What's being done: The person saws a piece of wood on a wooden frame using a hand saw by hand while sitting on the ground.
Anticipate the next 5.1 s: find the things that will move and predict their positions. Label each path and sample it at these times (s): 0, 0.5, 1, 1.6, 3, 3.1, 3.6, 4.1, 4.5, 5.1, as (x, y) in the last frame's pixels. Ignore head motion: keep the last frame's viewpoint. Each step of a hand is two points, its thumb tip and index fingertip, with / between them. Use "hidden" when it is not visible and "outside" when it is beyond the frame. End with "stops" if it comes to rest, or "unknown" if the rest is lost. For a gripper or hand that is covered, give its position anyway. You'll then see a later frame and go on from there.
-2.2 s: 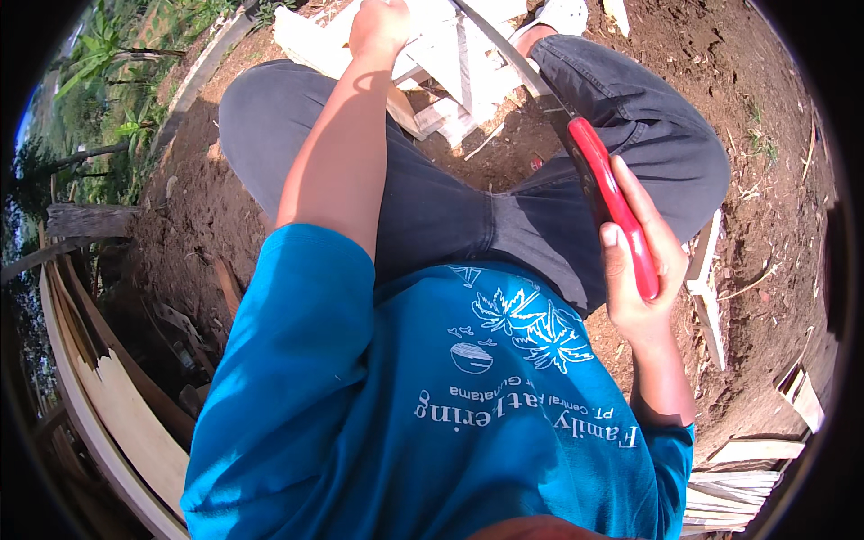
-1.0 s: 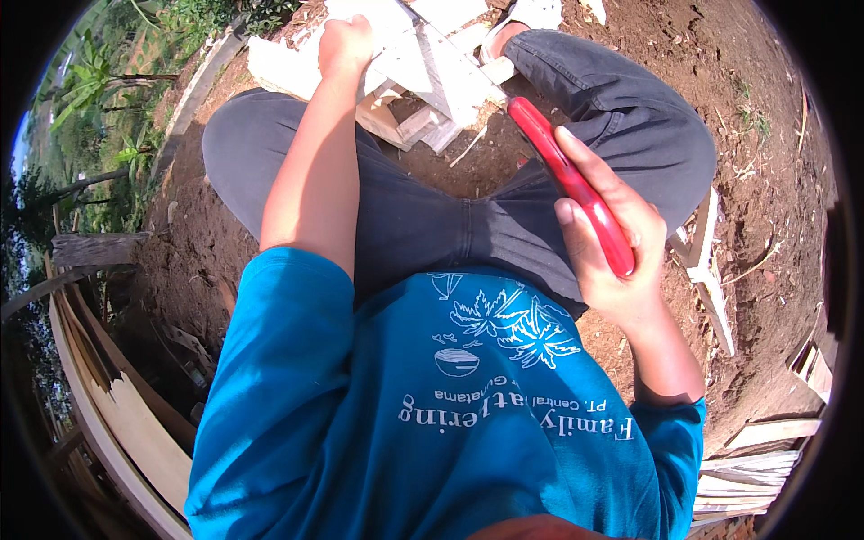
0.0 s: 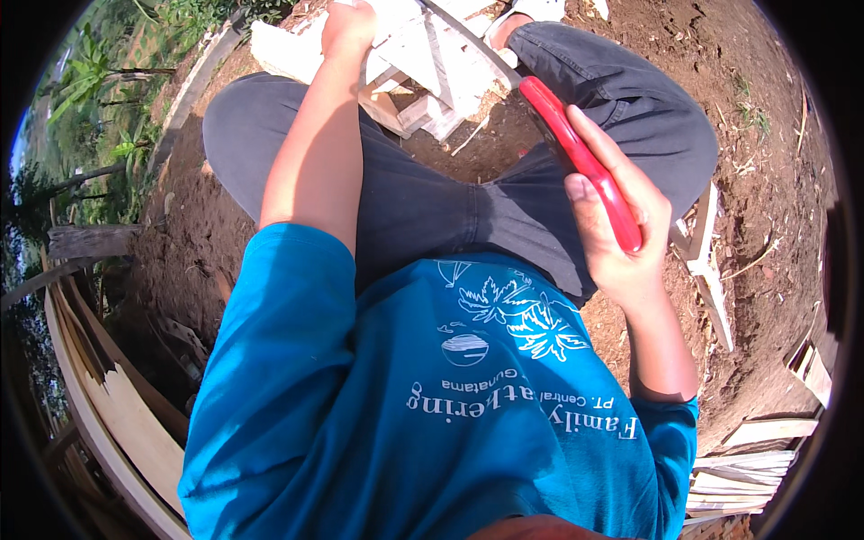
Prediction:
hand saw with red handle: (532, 92) (508, 61) (514, 70) (528, 81) (530, 73) (536, 79) (509, 53) (584, 84) (581, 83) (619, 130)
right hand: (555, 168)/(565, 105) (537, 127)/(544, 72) (553, 148)/(560, 87) (552, 146)/(555, 85) (563, 157)/(564, 89) (561, 146)/(561, 78) (541, 122)/(536, 67) (642, 140)/(632, 80) (589, 125)/(582, 62) (574, 107)/(555, 60)

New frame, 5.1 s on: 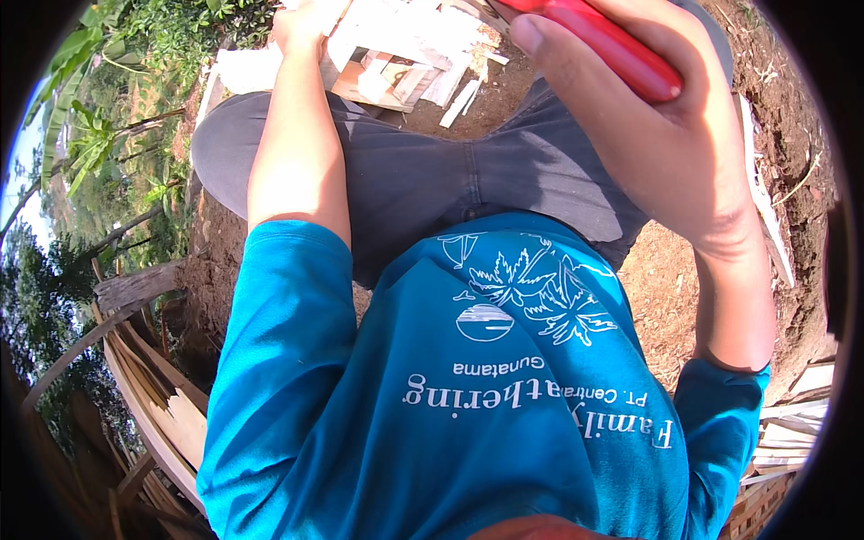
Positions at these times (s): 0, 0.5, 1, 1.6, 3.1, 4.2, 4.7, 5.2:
hand saw with red handle: (574, 20) (423, 15) outside (488, 16) (539, 6) outside (420, 4) outside
pale wooden frame: (381, 46) (379, 38) (376, 34) (377, 37) (377, 42) (374, 37) (376, 39) (366, 32)
left hand: (319, 3)/(321, 14) outside/(335, 1) outside/(334, 2) (319, 3)/(321, 9) outside/(317, 8) outside outside (306, 5)/(286, 17)
right hand: (490, 9)/outside (486, 60)/outside (489, 45)/outside (538, 90)/outside (545, 35)/outside (477, 17)/outside (447, 52)/outside unknown

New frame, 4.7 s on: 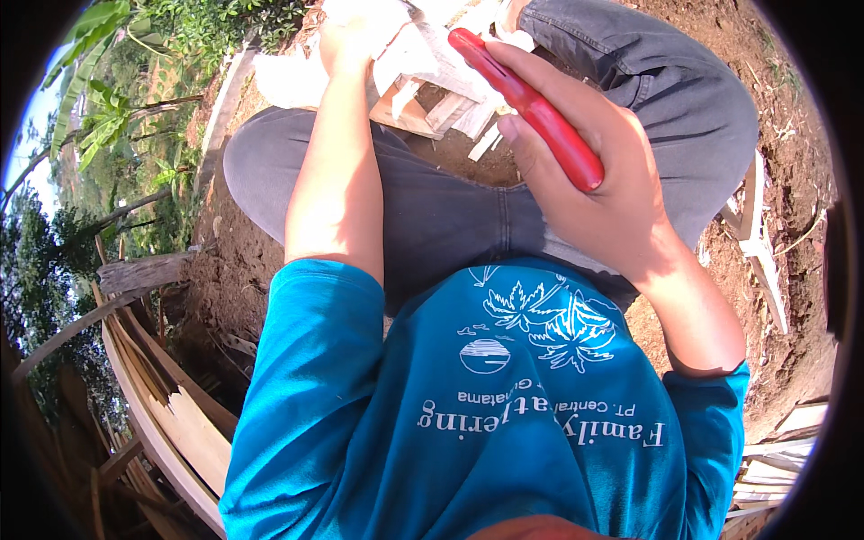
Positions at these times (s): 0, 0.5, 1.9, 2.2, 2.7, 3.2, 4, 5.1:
hand saw with red handle: (493, 73) (644, 76) (636, 48) (616, 5) outside (565, 49) (631, 54) (408, 157)
pale wooden frame: (412, 65) (402, 55) (387, 61) (387, 61) (404, 62) (399, 59) (394, 65) (409, 87)
left hand: (371, 9)/(363, 14) (346, 21)/(323, 30) (363, 1)/outside outside (348, 84)/(342, 80) (352, 72)/(344, 59) (325, 71)/(334, 59) (353, 69)/(356, 63)
right hand: (511, 127)/(492, 48) outside outside (660, 12)/outside (612, 18)/outside (609, 36)/outside (701, 41)/outside (471, 207)/(429, 117)

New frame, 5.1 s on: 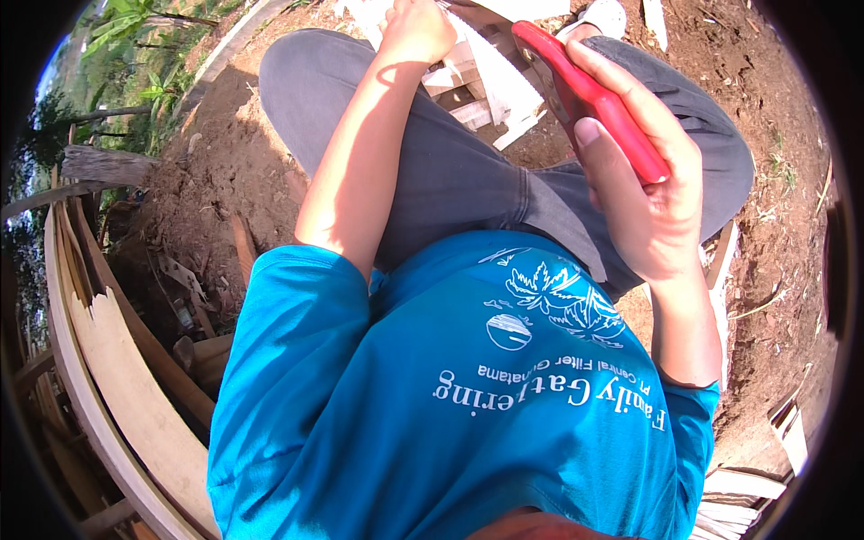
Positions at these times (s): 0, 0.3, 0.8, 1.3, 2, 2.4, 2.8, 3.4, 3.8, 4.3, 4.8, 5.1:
hand saw with red handle: (551, 67) (557, 75) (564, 96) (520, 23) (520, 17) (573, 82) (551, 49) (516, 12) (528, 16) (589, 87) (586, 71) outside
pale wooden frame: (466, 57) (472, 59) (478, 60) (483, 62) (478, 64) (472, 68) (478, 67) (469, 61) stops
left hand: (436, 17)/(437, 15) (434, 17)/(433, 15) (437, 14)/(444, 1) (451, 17)/outside outside outside outside outside outside outside outside outside
right hand: (585, 124)/(580, 50) (591, 127)/(594, 55) (611, 179)/(621, 95) (515, 31)/outside (514, 14)/outside (631, 125)/(622, 63) (575, 71)/(568, 29) (536, 36)/(520, 2) (553, 37)/(549, 3) (636, 139)/(634, 82) (626, 99)/(618, 44) outside

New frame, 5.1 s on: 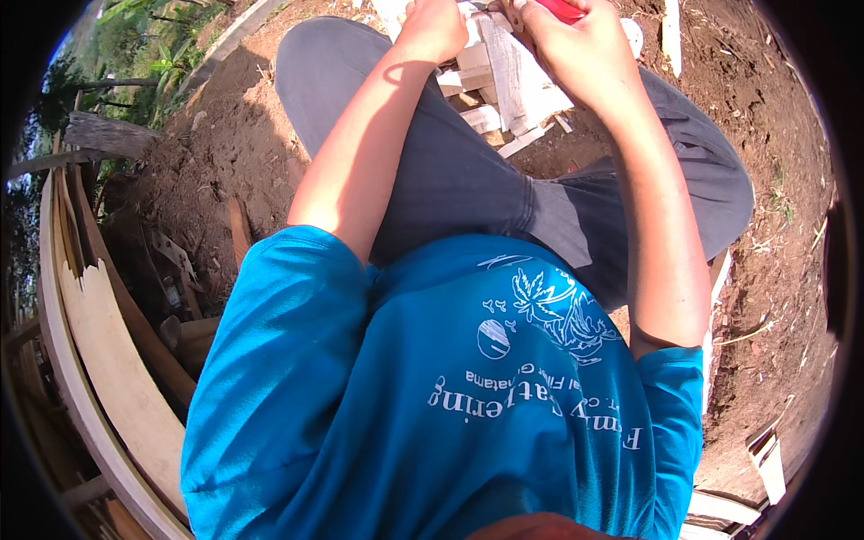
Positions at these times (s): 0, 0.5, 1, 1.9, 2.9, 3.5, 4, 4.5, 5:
hand saw with red handle: (540, 11) (553, 32) (575, 73) (579, 76) (633, 78) (735, 92) (621, 26) (620, 45) (630, 65)
pale wooden frame: (483, 67) (487, 72) (483, 72) (480, 70) (480, 56) (482, 43) (476, 34) (488, 41) (488, 41)
left hand: outside outside (478, 1)/(496, 8) (478, 15)/outside (442, 12)/(430, 9) (440, 1)/outside outside outside outside
right hand: (533, 10)/outside (564, 45)/(558, 18) (609, 103)/(606, 55) (604, 106)/(596, 57) (671, 125)/(657, 79) (794, 167)/(783, 105) (652, 59)/(641, 26) (645, 69)/(635, 37) (645, 60)/(634, 26)

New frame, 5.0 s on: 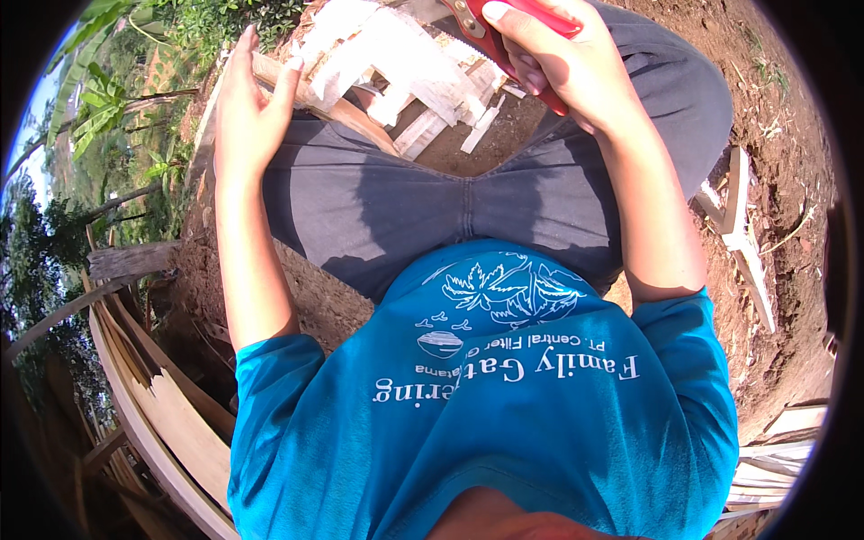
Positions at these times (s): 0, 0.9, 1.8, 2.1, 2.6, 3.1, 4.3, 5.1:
hand saw with red handle: (479, 22) (601, 31) (463, 12) (458, 2) outside outside (496, 18) (482, 21)
pale wooden frame: (371, 74) (376, 36) (357, 50) (373, 36) (356, 23) (352, 38) (384, 34) (397, 39)
left hand: (298, 61)/(249, 30) (303, 40)/(283, 4) (331, 42)/(286, 32) (412, 67)/(389, 54) (305, 22)/(302, 2) outside outside outside/(380, 5)
right hand: (487, 6)/outside outside (471, 23)/outside (460, 10)/outside outside outside (546, 98)/(536, 45) (511, 83)/(513, 42)

